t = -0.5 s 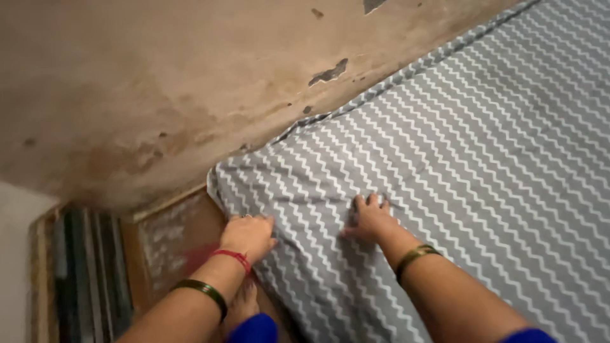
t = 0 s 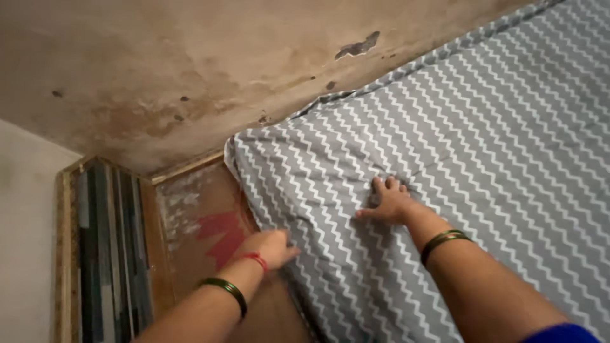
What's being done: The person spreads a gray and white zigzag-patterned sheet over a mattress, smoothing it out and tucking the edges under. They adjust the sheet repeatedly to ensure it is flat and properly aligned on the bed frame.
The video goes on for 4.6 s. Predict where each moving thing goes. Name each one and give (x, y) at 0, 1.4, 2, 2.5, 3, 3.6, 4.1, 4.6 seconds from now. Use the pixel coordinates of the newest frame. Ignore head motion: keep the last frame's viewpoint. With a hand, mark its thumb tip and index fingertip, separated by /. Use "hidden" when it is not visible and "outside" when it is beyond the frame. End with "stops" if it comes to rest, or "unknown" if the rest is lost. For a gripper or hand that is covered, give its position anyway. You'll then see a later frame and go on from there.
gray and white zigzag sheet: (467, 171) (499, 191) (607, 223) outside outside outside outside outside
left hand: (295, 251)/(282, 245) (301, 182)/(294, 160) (443, 266)/(447, 263) outside outside outside outside outside
right hand: (357, 219)/(375, 179) (360, 275)/(350, 251) (551, 341)/(541, 318) outside outside outside outside outside

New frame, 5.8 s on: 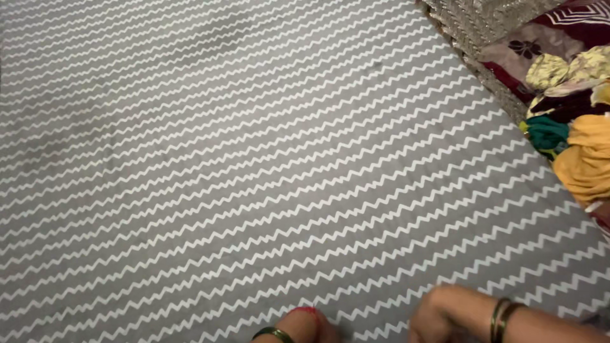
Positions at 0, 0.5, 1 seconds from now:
gray and white zigzag sheet: (267, 157) (263, 158) (243, 158)
left hand: (342, 279)/(346, 287) (314, 303)/(311, 318) (287, 259)/(289, 266)
right hand: outside (386, 279)/(383, 288) (326, 246)/(316, 246)

